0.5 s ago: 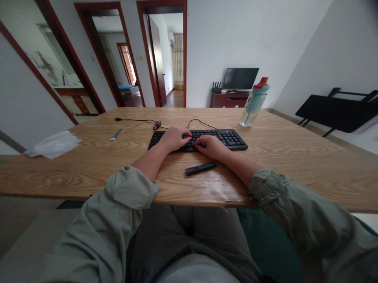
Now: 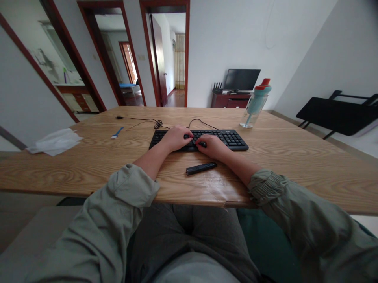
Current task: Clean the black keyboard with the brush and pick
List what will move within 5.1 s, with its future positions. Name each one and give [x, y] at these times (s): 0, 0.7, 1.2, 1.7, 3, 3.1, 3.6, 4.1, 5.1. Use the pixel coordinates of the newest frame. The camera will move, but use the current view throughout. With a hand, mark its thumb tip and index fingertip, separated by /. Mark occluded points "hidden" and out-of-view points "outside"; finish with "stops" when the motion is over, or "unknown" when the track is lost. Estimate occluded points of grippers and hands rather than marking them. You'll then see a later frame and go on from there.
black pen-shaped pick tool: [201, 168] [201, 168] [201, 168] [201, 168] [201, 168] [201, 168] [201, 168] [201, 168] [184, 168]
left hand: [192, 139]/[193, 138] [191, 139]/[193, 139] [191, 140]/[192, 138] [192, 141]/[193, 140] [199, 144]/[201, 144] [200, 145]/[201, 144] [199, 145]/[203, 144] [201, 150]/[199, 148] [184, 169]/[190, 164]
right hand: [198, 146]/[194, 146] [198, 147]/[194, 147] [198, 146]/[194, 145] [198, 149]/[193, 147] [215, 136]/[209, 135] [215, 136]/[209, 135] [215, 135]/[210, 135] [221, 131]/[216, 130] [237, 136]/[236, 136]

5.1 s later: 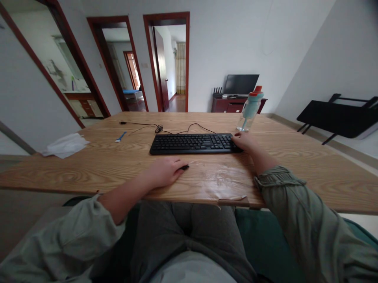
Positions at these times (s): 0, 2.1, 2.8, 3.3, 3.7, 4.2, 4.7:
black wired keyboard: [197, 144] [200, 133] [201, 121] [198, 133] [198, 127] [198, 130] [197, 130]
black pen-shaped pick tool: [181, 168] [114, 149] stops
left hand: [181, 170]/[187, 165] [163, 125]/[167, 128] [161, 123]/[160, 119] [162, 129]/[162, 129] [161, 126]/[162, 122] [162, 126]/[163, 124] [166, 132]/[164, 128]
right hand: [233, 138]/[232, 139] [236, 128]/[235, 130] [239, 125]/[245, 123] [232, 131]/[233, 131] [236, 128]/[236, 127] [235, 128]/[234, 128] [230, 133]/[231, 130]

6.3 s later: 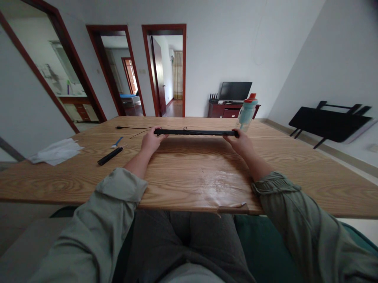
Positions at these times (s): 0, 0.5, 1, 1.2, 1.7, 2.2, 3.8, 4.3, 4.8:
black wired keyboard: [196, 132] [197, 132] [196, 135] [196, 133] [196, 136] [196, 136] [198, 152] [202, 155] [202, 155]
left hand: [168, 136]/[162, 130] [168, 135]/[161, 130] [169, 138]/[162, 133] [169, 136]/[162, 131] [169, 139]/[162, 134] [169, 138]/[162, 134] [167, 138]/[166, 140] [140, 134]/[139, 135] [121, 145]/[121, 143]

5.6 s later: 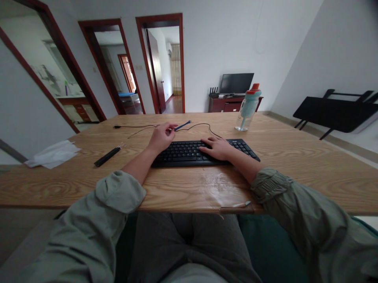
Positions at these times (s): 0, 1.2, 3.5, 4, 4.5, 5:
small blue-handled brush: [179, 127] [156, 140] [162, 139] [185, 137] [232, 134] hidden
left hand: [174, 132]/[177, 127] [163, 137]/[157, 146] [165, 138]/[167, 143] stops
right hand: [200, 148]/[201, 140] [157, 141]/[160, 146] [166, 140]/[169, 145] [187, 141]/[188, 144] [230, 138]/[232, 140] unknown

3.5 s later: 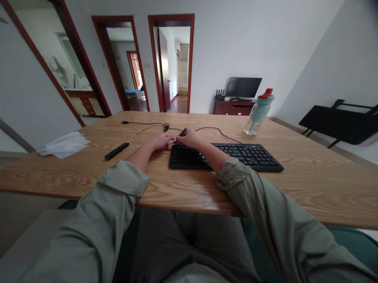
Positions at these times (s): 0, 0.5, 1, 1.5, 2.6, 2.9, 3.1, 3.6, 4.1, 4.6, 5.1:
small blue-handled brush: [180, 136] [199, 136] [243, 137] hidden [190, 140] [215, 138] [235, 138] [270, 141] [264, 133] [183, 138] [188, 143]
right hand: [176, 138]/[178, 143] [196, 140]/[197, 144] [239, 141]/[242, 143] unknown

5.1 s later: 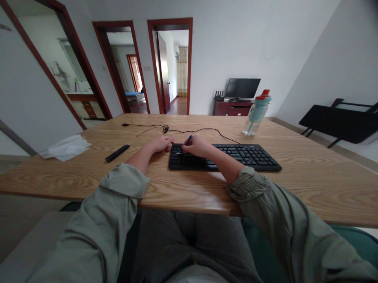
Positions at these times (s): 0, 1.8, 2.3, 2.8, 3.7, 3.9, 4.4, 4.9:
small blue-handled brush: [187, 144] hidden [263, 141] [273, 142] [272, 137] [231, 137] [181, 142] [192, 143]

